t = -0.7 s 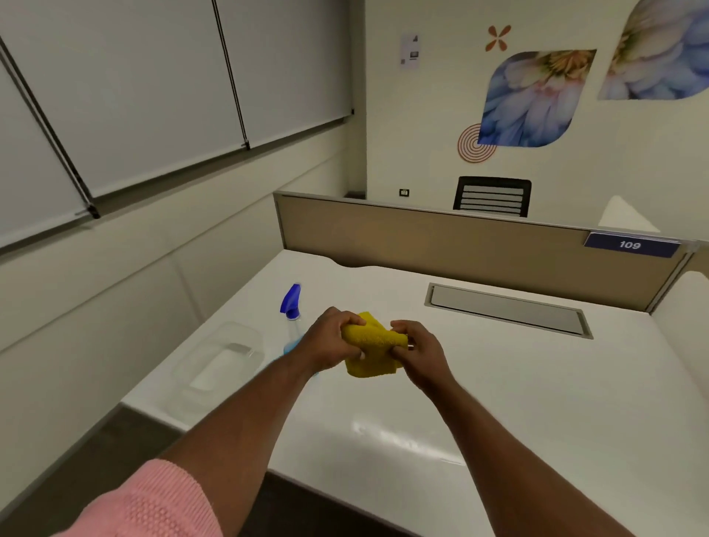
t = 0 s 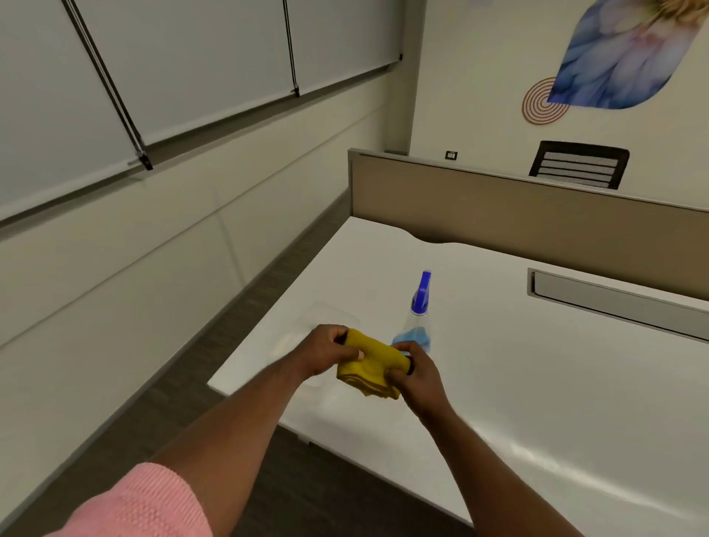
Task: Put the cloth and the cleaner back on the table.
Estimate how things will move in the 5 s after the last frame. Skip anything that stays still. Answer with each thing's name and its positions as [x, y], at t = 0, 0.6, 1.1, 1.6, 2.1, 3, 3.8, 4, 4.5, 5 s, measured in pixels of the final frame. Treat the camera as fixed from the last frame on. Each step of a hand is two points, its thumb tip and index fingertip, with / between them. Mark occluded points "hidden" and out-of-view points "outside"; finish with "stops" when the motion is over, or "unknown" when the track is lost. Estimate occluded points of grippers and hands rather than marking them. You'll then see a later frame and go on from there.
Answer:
yellow cloth: [370, 363] [295, 354] [300, 358] stops
blue spray cleaner bottle: [417, 323] [417, 323] [417, 323] [417, 323] [417, 323] [414, 328] [354, 272] [332, 275] [322, 300] [321, 304]
left hand: [356, 354]/[354, 338] [295, 348]/[299, 329] [299, 355]/[309, 319] [319, 338]/[323, 304] [390, 343]/[388, 304] [406, 346]/[401, 332] [333, 321]/[311, 286] [317, 335]/[293, 299] [315, 345]/[295, 307] [317, 347]/[294, 307]
right hand: [382, 372]/[385, 354] [313, 355]/[317, 344] [310, 356]/[316, 350] [324, 349]/[339, 330] [399, 345]/[412, 333] [402, 321]/[415, 310] [339, 251]/[356, 250] [319, 258]/[338, 256] [310, 286]/[331, 282] [307, 296]/[332, 285]

